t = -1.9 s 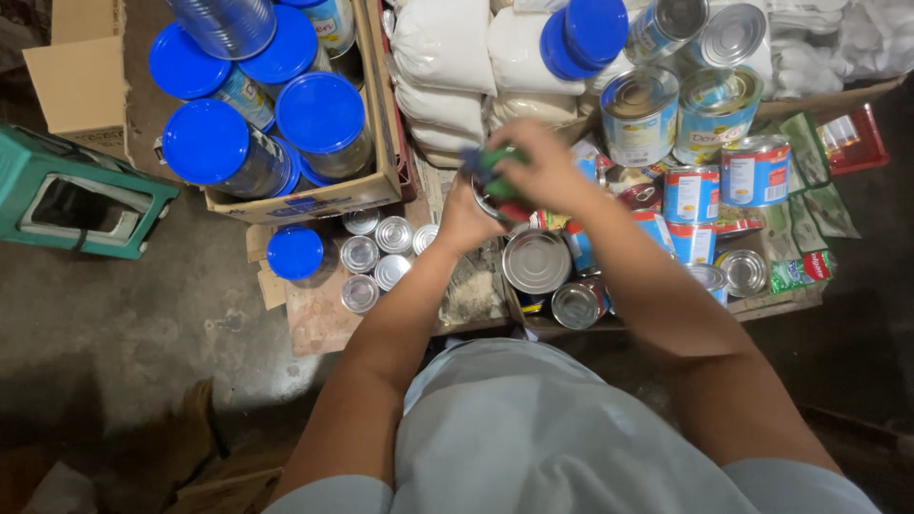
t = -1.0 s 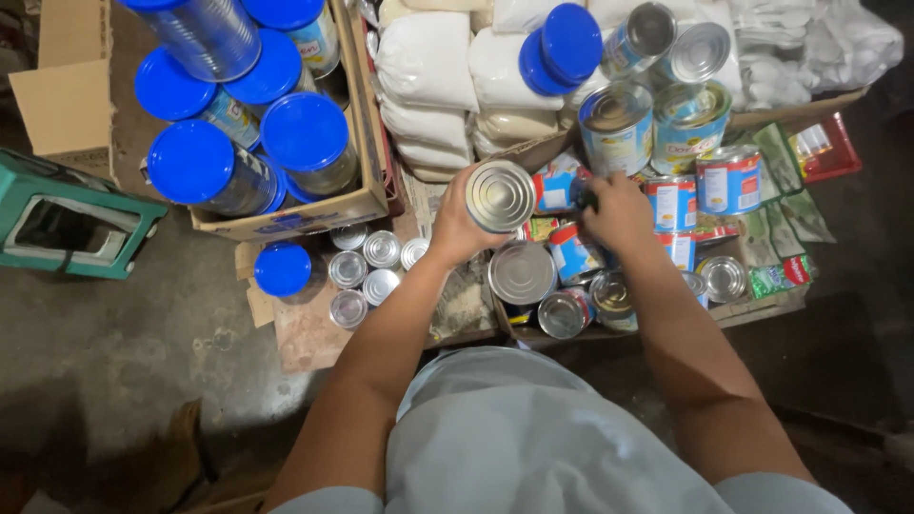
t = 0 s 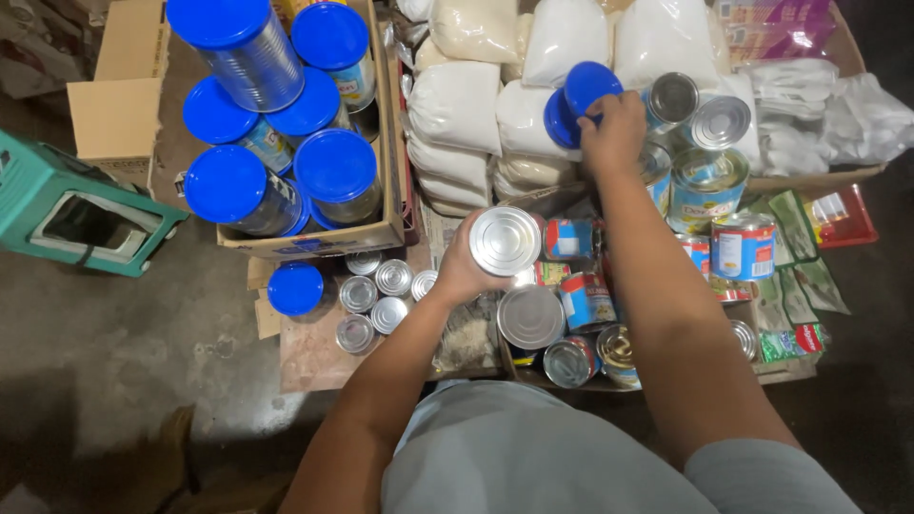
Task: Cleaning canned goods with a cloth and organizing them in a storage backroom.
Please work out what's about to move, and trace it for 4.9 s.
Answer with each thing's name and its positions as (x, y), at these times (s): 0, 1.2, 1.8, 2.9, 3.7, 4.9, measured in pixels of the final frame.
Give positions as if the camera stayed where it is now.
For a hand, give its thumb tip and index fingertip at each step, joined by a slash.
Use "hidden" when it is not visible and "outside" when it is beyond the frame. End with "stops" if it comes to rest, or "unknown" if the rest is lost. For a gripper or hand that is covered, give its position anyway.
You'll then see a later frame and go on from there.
large tin can: (504, 241) (497, 255) (502, 254) (500, 252) (502, 250) (487, 255)
blue plastic lid: (593, 90) (495, 247) (500, 246) (497, 243) (502, 241) (483, 245)
left hand: (512, 283)/(480, 210) (501, 290)/(473, 210) (477, 244)/(475, 223) (473, 226)/(482, 222) (492, 209)/(501, 228) (480, 263)/(451, 232)
right hand: (581, 123)/(594, 114) (494, 279)/(531, 216) (500, 279)/(518, 221) (521, 241)/(515, 222) (519, 201)/(502, 225) (500, 228)/(495, 226)

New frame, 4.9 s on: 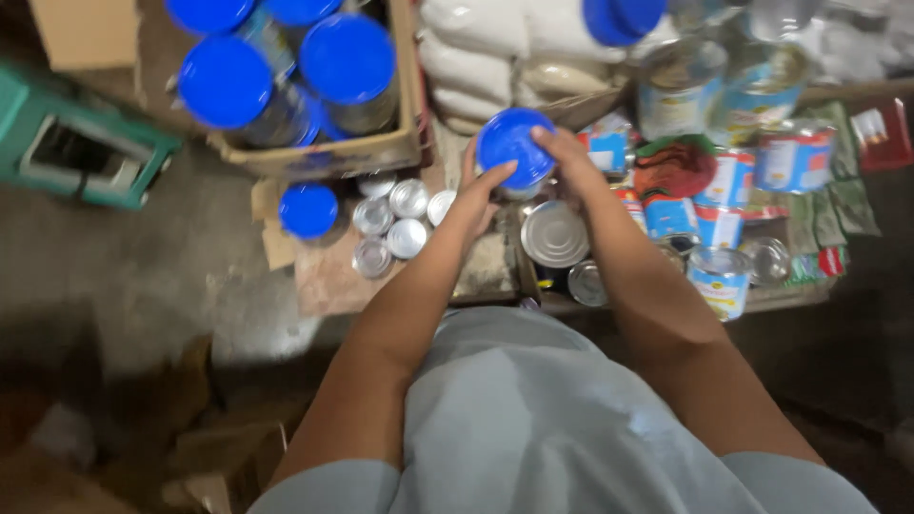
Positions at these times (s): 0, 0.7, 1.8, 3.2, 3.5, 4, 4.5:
green and red cleaning cloth: (674, 167) (674, 167) (674, 167) (674, 167) (709, 166) (702, 179) (621, 150)
large tin can: (518, 161) (333, 270) hidden (374, 267) stops
large tin can: (554, 236) (554, 236) (554, 236) (592, 160) stops
blue plastic lid: (516, 148) (320, 267) (347, 266) stops
left hand: (511, 169)/(478, 138) (312, 293)/(294, 254) (380, 185)/(332, 153) (584, 193)/(561, 128) (595, 201)/(563, 125) stops
right hand: (537, 129)/(527, 132) (369, 268)/(363, 246) (454, 219)/(465, 218) (570, 188)/(609, 125) (693, 152)/(724, 140) (723, 165)/(743, 147) (624, 177)/(633, 164)

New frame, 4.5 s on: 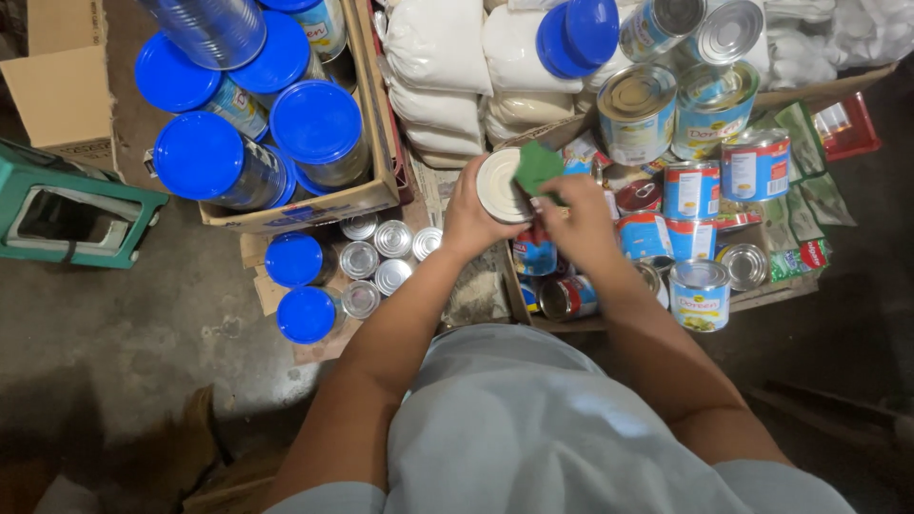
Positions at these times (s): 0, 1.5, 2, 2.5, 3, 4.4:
green and red cleaning cloth: (538, 171) (513, 162) (530, 191) (526, 197) (529, 196) (500, 201)
left hand: (526, 223)/(482, 154) (521, 224)/(480, 159) (521, 220)/(479, 158) (513, 203)/(489, 158) (522, 217)/(484, 156) (510, 213)/(483, 168)
right hand: (545, 197)/(550, 183) (506, 196)/(511, 158) (523, 231)/(530, 198) (525, 250)/(502, 214) (545, 234)/(527, 217) (531, 239)/(500, 227)

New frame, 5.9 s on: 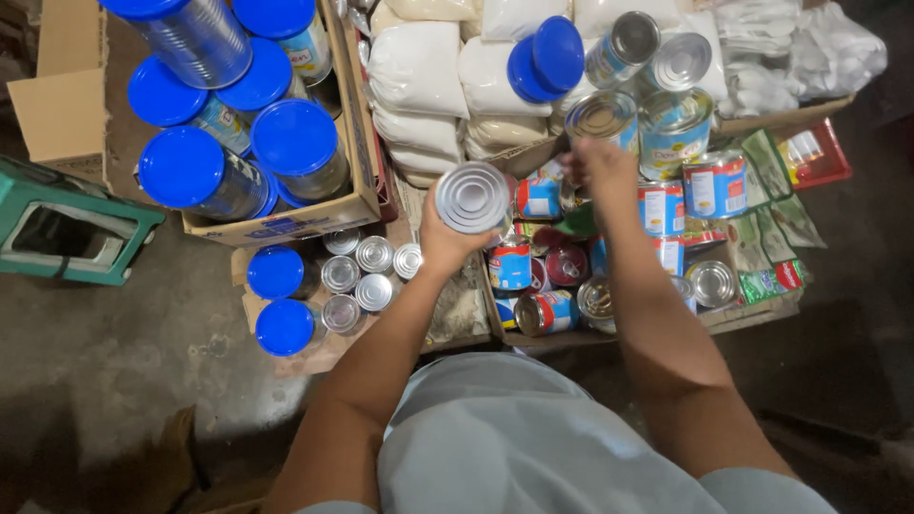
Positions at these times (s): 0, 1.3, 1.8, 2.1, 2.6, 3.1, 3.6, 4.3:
large tin can: (471, 198) (480, 203) (484, 213) stops
blue plastic lid: (557, 53) (500, 217) (481, 212) stops
left hand: (497, 229)/(445, 177) (503, 240)/(457, 180) (504, 245)/(455, 183) (494, 249)/(458, 180) (461, 175)/(460, 186) (471, 170)/(461, 188) (476, 172)/(463, 191) (462, 179)/(458, 195)
right hand: (576, 149)/(572, 148) (527, 209)/(536, 205) (512, 187)/(518, 178) (510, 187)/(515, 176) (513, 199)/(501, 160) (517, 205)/(486, 168) (514, 204)/(486, 169) (509, 182)/(487, 193)

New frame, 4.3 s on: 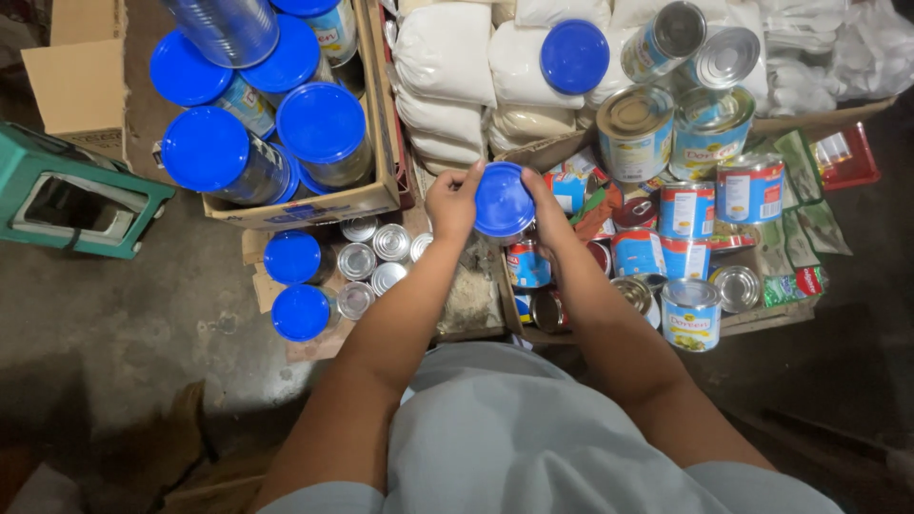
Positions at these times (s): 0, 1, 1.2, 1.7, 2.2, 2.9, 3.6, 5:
green and red cleaning cloth: (597, 207) (597, 207) (597, 207) (597, 207) (597, 207) (597, 207) (597, 207) (579, 218)
large tin can: (503, 208) (506, 204) (503, 203) (499, 204) (423, 242) (270, 293) (250, 275) (289, 256)
large tin can with light blue label: (636, 134) (636, 134) (636, 134) (636, 134) (636, 134) (636, 134) (636, 134) (613, 138)
blue plastic lid: (501, 200) (505, 195) (502, 195) (497, 197) (418, 238) (262, 291) (241, 273) (253, 253)
left hand: (480, 167)/(474, 183) (508, 210)/(473, 180) (505, 209)/(473, 180) (502, 208)/(466, 179) (424, 238)/(401, 201) (257, 272)/(271, 256) (250, 272)/(224, 259) (637, 168)/(569, 95)
right hand: (528, 172)/(504, 183) (516, 215)/(518, 180) (516, 208)/(518, 175) (515, 164)/(497, 172) (438, 182)/(434, 193) (296, 251)/(278, 266) (288, 282)/(296, 242) (586, 223)/(599, 216)

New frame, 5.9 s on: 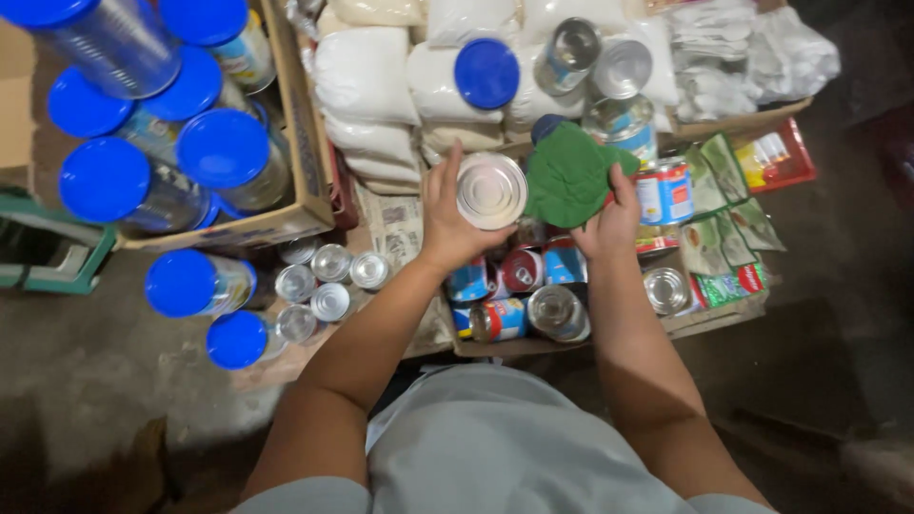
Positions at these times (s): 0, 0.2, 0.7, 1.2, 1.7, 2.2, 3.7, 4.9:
green and red cleaning cloth: (571, 174) (533, 170) (474, 209) (483, 257) (499, 226) (481, 234) (532, 208) (532, 208)
large tin can with light blue label: (490, 191) (483, 214) (474, 220) (487, 224) (493, 233) (480, 224) (478, 226) (474, 230)
blue plastic lid: (487, 73) (487, 73) (487, 73) (487, 73) (487, 73) (487, 73) (492, 54) (471, 225)
left hand: (509, 229)/(451, 145) (499, 254)/(445, 166) (479, 236)/(430, 180) (491, 247)/(440, 188) (511, 268)/(454, 193) (497, 260)/(437, 185) (493, 258)/(424, 182) (461, 249)/(420, 181)
right hand: (618, 163)/(591, 137) (547, 185)/(544, 155) (457, 243)/(457, 200) (491, 266)/(485, 249) (515, 242)/(510, 214) (486, 255)/(472, 232) (470, 81)/(506, 44) (471, 272)/(467, 211)

